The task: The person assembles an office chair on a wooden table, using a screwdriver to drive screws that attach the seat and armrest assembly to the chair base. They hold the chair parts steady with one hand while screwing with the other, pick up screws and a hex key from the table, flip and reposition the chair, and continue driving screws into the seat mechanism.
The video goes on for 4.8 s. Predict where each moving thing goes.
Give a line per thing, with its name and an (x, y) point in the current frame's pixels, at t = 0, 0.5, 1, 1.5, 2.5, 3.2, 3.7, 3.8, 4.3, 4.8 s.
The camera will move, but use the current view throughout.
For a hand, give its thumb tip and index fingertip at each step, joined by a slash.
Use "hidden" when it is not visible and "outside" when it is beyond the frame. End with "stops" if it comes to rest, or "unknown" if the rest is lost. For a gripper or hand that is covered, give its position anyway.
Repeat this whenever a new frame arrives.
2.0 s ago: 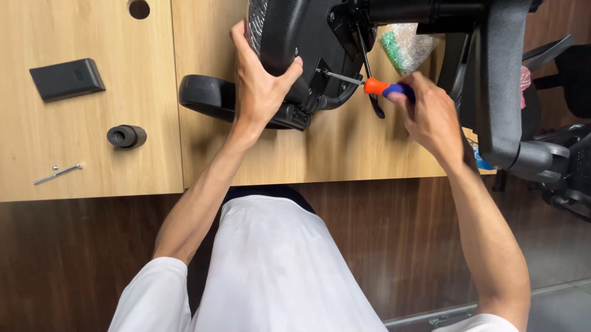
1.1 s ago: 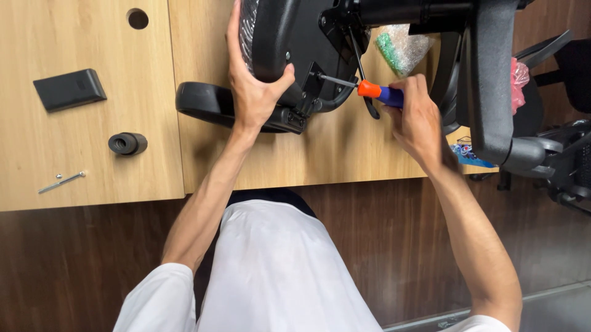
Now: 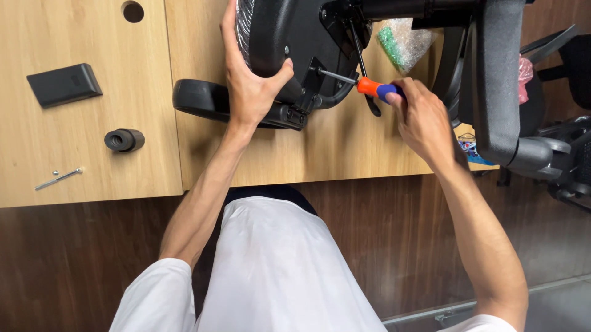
right hand: (386, 95)/(396, 85) (377, 96)/(399, 74) (382, 88)/(403, 67) (386, 92)/(404, 73) (385, 99)/(402, 76) (388, 86)/(396, 74) (383, 93)/(394, 82) (385, 103)/(395, 80) (383, 99)/(402, 74) (387, 95)/(408, 67)

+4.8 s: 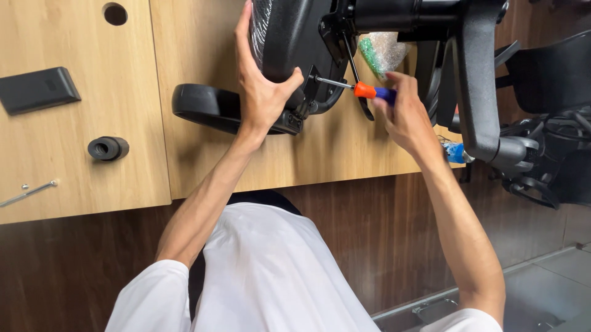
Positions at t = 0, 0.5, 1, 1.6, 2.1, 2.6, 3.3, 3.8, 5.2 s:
orange and blue screwdriver: (364, 90) (363, 92) (363, 90) (366, 85) (368, 90) (368, 84) (366, 86) (366, 87) (355, 114)
black office chair: (363, 20) (362, 17) (367, 15) (379, 3) (383, 12) (376, 7) (373, 11) stops
left hand: (296, 68)/(249, 10) (301, 69)/(252, 12) (299, 69)/(251, 6) (298, 64)/outside (298, 67)/outside stops
right hand: (375, 98)/(390, 74) (373, 105)/(391, 83) (378, 103)/(392, 85) (382, 98)/(394, 79) (379, 104)/(397, 81) (383, 89)/(395, 76) (375, 97)/(388, 83) (373, 97)/(385, 85) (359, 126)/(375, 112)

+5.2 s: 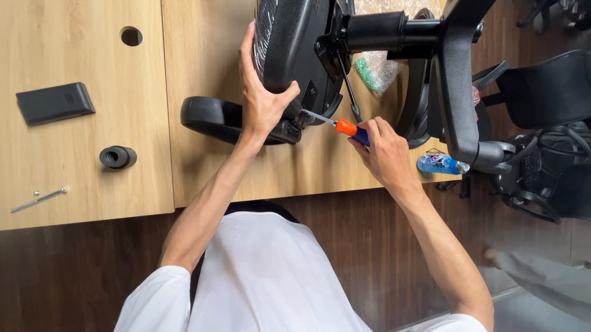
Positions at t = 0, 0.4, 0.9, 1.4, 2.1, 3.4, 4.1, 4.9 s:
black office chair: (357, 36) (356, 38) (357, 35) (355, 38) (360, 43) (358, 49) (351, 50) (352, 49)
left hand: (295, 82)/(251, 25) (293, 82)/(250, 27) (294, 80)/(250, 29) (295, 78)/(251, 30) (293, 82)/(252, 34) (293, 83)/(257, 36) stops
right hand: (349, 139)/(364, 126) (346, 141)/(357, 127) (350, 116)/(358, 121) (343, 138)/(361, 125) (352, 145)/(365, 135) (349, 138)/(368, 127) (353, 139)/(372, 129) (362, 134)/(372, 130)

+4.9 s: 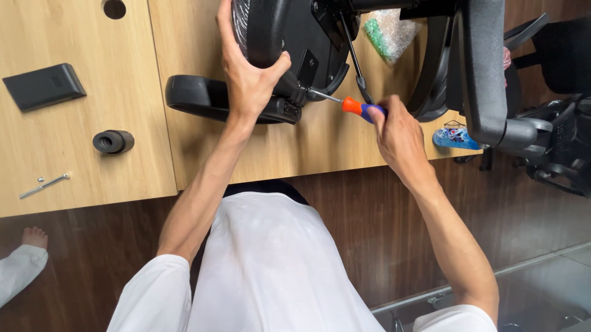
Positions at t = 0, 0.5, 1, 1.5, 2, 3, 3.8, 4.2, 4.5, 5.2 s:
right hand: (370, 113)/(383, 107) (361, 116)/(382, 94) (358, 123)/(382, 108) (361, 124)/(385, 106) (361, 129)/(383, 112) (364, 130)/(380, 110) (366, 112)/(380, 112) (365, 119)/(379, 101) (371, 102)/(385, 92) (365, 117)/(379, 100)

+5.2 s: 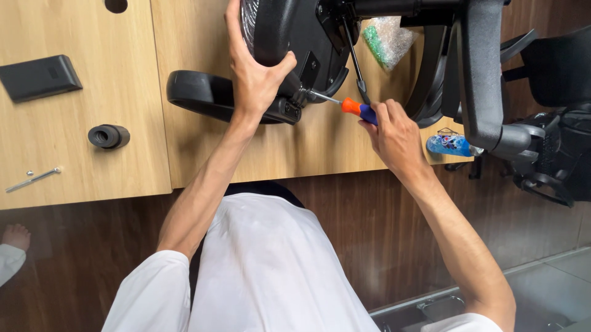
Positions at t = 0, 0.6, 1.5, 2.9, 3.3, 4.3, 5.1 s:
orange and blue screwdriver: (351, 106) (352, 109) (328, 51) (263, 55) (275, 50) (263, 64) (234, 94)
black office chair: (358, 11) (361, 11) outside outside outside outside (349, 75)
left hand: (289, 53)/outside (290, 52)/outside (267, 43)/(247, 8) outside outside outside (99, 33)/(79, 3)
right hand: (361, 123)/(373, 106) (362, 117)/(378, 113) (335, 77)/(349, 59) (262, 71)/(269, 43) (270, 69)/(278, 65) (261, 83)/(263, 65) (235, 106)/(231, 85)

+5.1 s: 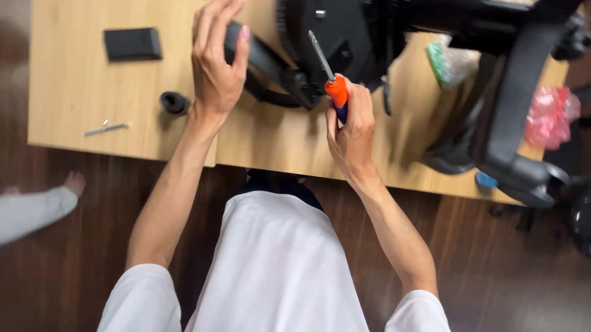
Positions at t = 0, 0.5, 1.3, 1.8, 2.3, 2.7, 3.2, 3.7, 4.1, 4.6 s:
orange and blue screwdriver: (336, 88) (250, 156) (217, 188) (209, 186) (224, 184) (340, 193) outside outside outside outside
black office chair: (406, 23) (406, 23) (406, 23) (406, 23) (406, 23) (406, 23) (406, 23) (493, 65) (482, 52) (486, 56)
long silver bolt: (106, 129) (106, 129) (106, 129) (82, 285) (108, 194) (225, 107) (539, 143) (532, 113) (543, 102) (510, 109)
left hand: (244, 27)/(237, 2) (203, 162)/(189, 149) (162, 225)/(147, 217) (162, 207)/(163, 205) (142, 161)/(142, 156) (246, 120)/(236, 115) outside outside/(589, 93) (586, 156)/outside (545, 155)/(544, 111)
right hand: (333, 100)/(337, 79) (251, 170)/(253, 157) (220, 198)/(219, 183) (212, 196)/(206, 178) (224, 194)/(219, 173) (331, 196)/(343, 196) outside outside outside outside

